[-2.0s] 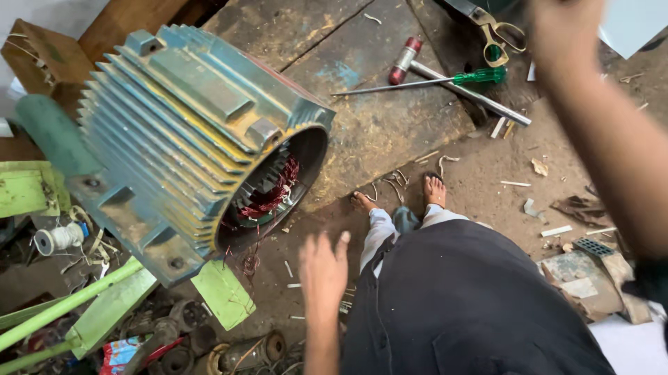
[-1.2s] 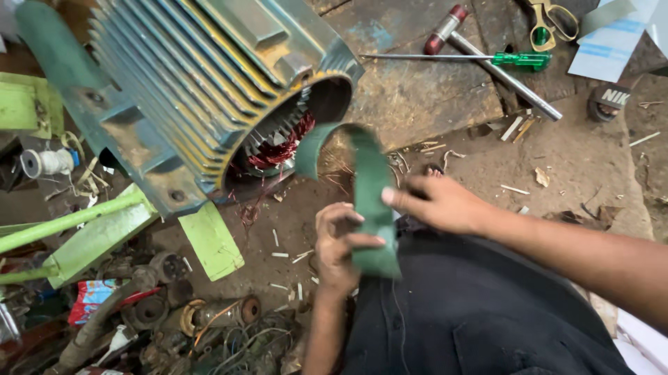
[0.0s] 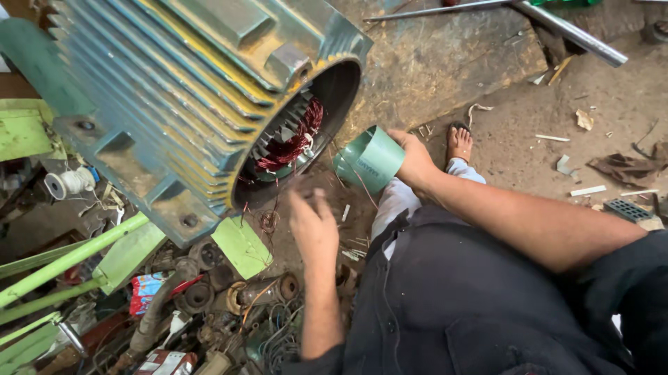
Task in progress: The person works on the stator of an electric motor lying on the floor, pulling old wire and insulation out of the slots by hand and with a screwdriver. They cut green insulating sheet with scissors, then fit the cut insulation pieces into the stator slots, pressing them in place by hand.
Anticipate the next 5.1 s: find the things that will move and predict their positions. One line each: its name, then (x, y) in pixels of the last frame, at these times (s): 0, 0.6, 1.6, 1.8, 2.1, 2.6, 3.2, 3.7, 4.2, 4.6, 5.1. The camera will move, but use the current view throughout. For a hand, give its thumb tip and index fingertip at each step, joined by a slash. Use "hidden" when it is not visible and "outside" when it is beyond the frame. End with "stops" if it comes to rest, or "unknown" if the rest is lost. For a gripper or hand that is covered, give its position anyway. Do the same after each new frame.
long green insulation strip: (369, 159) (369, 160) (327, 135) (317, 136) (328, 139) (307, 126) (313, 118) (308, 114) (341, 125) (477, 115) (518, 136)
left hand: (327, 191)/(304, 172) (352, 197)/(335, 177) (299, 187)/(305, 196) (287, 179)/(291, 191) (301, 173)/(281, 168) (285, 171)/(265, 165) (278, 170)/(260, 163) (279, 169)/(259, 162) (309, 187)/(298, 177) (390, 189)/(390, 162) (446, 180)/(441, 165)
right hand: (371, 147)/(372, 135) (385, 163)/(387, 152) (335, 149)/(334, 153) (327, 148)/(329, 155) (333, 143)/(325, 145) (318, 141)/(313, 145) (326, 133)/(323, 138) (324, 127)/(322, 131) (371, 111)/(370, 107) (467, 134)/(444, 122) (531, 98)/(507, 93)

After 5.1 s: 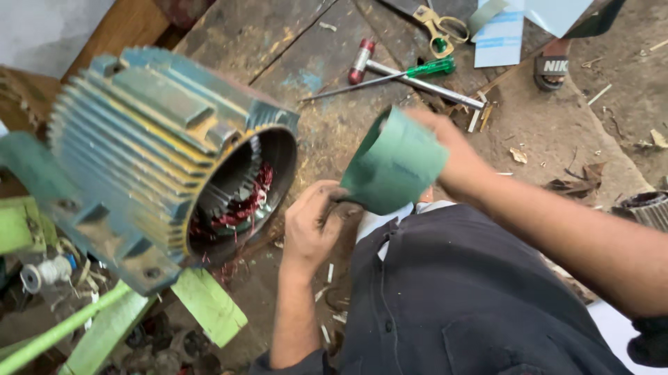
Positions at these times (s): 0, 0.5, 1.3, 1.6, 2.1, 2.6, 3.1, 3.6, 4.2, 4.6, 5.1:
long green insulation strip: (395, 164) (367, 110) (335, 114) (321, 110) (324, 54) (322, 9) outside outside (379, 24) (326, 74) (264, 76)
brass-handled scissors: (428, 19) (428, 19) (428, 19) (428, 19) (426, 13) (442, 51) (421, 19) outside outside (379, 23) (364, 114)
left hand: (350, 203)/(344, 192) (318, 150)/(303, 141) (283, 154)/(291, 134) (307, 115)/(315, 113) (320, 50)/(322, 53) (318, 5)/(319, 8) outside outside (351, 44)/(342, 17) (358, 71)/(350, 68) (303, 57)/(284, 52)
right hand: (395, 137)/(385, 136) (379, 106)/(378, 108) (347, 108)/(351, 135) (364, 101)/(371, 87) (443, 41)/(457, 21) (466, 76)/(466, 82) (440, 36)/(423, 64) (429, 7)/(439, 40) (412, 19)/(405, 22) (387, 67)/(387, 69) (371, 157)/(366, 147)

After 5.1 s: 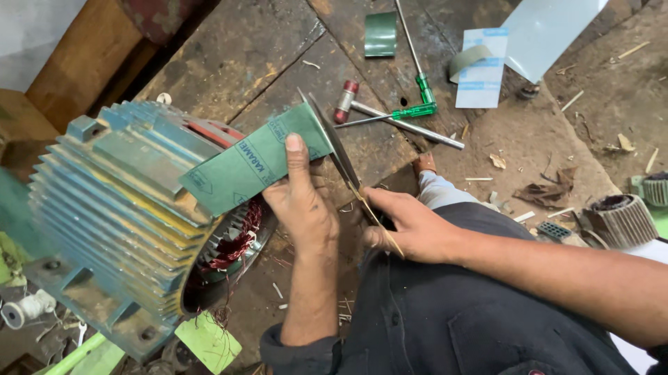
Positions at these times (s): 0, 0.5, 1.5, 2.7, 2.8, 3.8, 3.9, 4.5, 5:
long green insulation strip: (256, 159) (265, 175) (331, 163) (315, 142) (316, 142) (353, 133) (355, 133) (375, 149) (361, 177)
brass-handled scissors: (354, 187) (360, 205) (387, 153) (440, 208) (439, 206) (458, 180) (455, 182) (436, 168) (394, 181)
left hand: (294, 142)/(274, 131) (306, 156)/(305, 144) (347, 176)/(349, 165) (317, 153)/(293, 135) (317, 153)/(294, 135) (355, 140)/(327, 126) (362, 142)/(337, 128) (383, 156)/(375, 152) (360, 186)/(363, 178)
right hand: (363, 241)/(356, 213) (356, 248)/(369, 238) (381, 203)/(382, 197) (450, 251)/(442, 225) (451, 251)/(443, 224) (451, 220)/(435, 205) (443, 221)/(427, 210) (427, 196)/(423, 208) (397, 194)/(403, 209)

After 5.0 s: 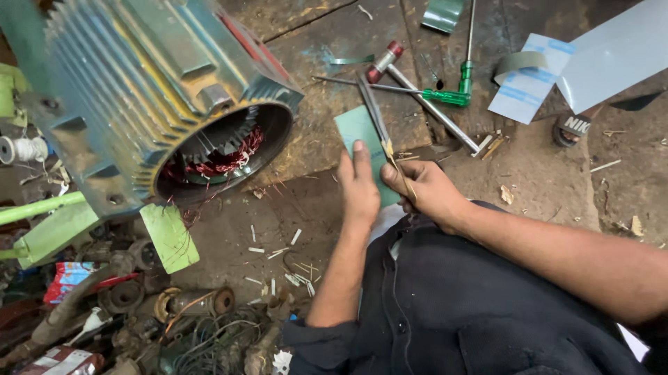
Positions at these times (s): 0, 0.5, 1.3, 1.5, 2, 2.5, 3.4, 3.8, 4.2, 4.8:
long green insulation strip: (361, 141) (324, 207) (263, 168) (255, 172) (262, 174) (252, 180) (225, 186) (223, 188) (223, 188) (244, 155)
brass-handled scissors: (386, 146) (381, 80) (327, 91) stops
left hand: (357, 147)/(363, 143) (330, 197)/(321, 190) (253, 226)/(253, 203) (237, 225)/(230, 201) (243, 203)/(227, 191) (249, 216)/(250, 196) (206, 179)/(194, 175) (209, 183)/(196, 180) (217, 183)/(202, 178) (220, 157)/(219, 155)
right hand: (387, 166)/(388, 186) (370, 137)/(384, 130) (275, 168)/(281, 167) (265, 171)/(270, 171) (273, 176)/(283, 179) (267, 177)/(273, 178) (239, 174)/(237, 175) (243, 174)/(245, 176) stops

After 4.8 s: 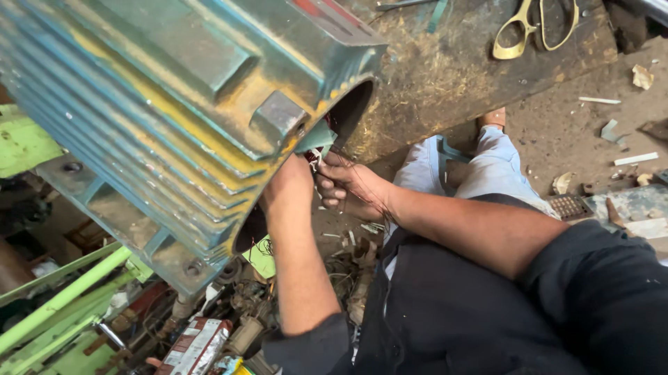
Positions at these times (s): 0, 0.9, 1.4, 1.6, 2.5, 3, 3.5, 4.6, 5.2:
long green insulation strip: (317, 139) (321, 147) (322, 148) (324, 148) (327, 211) (309, 208) (310, 206) (317, 195) (322, 207)
green-handled screwdriver: (407, 3) (407, 3) (407, 3) (407, 3) (407, 3) (407, 3) (407, 3) (407, 3) outside
left hand: (290, 151)/(286, 146) (294, 132)/(279, 121) (293, 126)/(270, 114) (295, 131)/(273, 117) (321, 212)/(296, 187) (301, 188)/(289, 186) (302, 187)/(291, 184) (318, 181)/(309, 176) (303, 180)/(307, 176)
right hand: (322, 167)/(331, 169) (318, 167)/(324, 169) (317, 167)/(323, 169) (318, 169)/(316, 169) (316, 166)/(309, 170) (321, 167)/(324, 164) (380, 158)/(382, 143) outside outside

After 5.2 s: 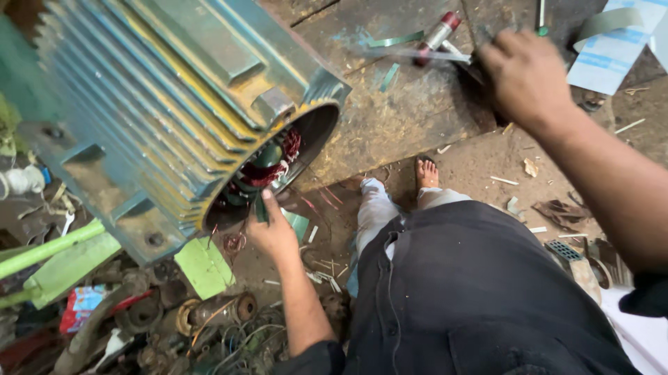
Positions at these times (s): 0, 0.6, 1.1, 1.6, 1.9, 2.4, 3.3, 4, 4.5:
red-tipped mallet with steel handle: (437, 37) (427, 49) (314, 151) (290, 162) (267, 162) (305, 148) (251, 169) (271, 143) (273, 167)
green-handled screwdriver: (464, 58) (546, 59) hidden hidden hidden hidden hidden hidden hidden
left hand: (266, 188)/(268, 188) (276, 199)/(274, 189) (288, 208)/(282, 188) (273, 200)/(280, 192) (270, 196)/(277, 189) (278, 200)/(280, 187) (283, 212)/(285, 193) (281, 210)/(286, 197) (282, 202)/(289, 191)
right hand: (499, 66)/(492, 56) (465, 90)/(466, 70) (358, 202)/(349, 171) (327, 209)/(320, 183) (312, 210)/(296, 178) (322, 183)/(325, 152) (285, 200)/(274, 172) (297, 195)/(293, 168) (297, 212)/(292, 179)

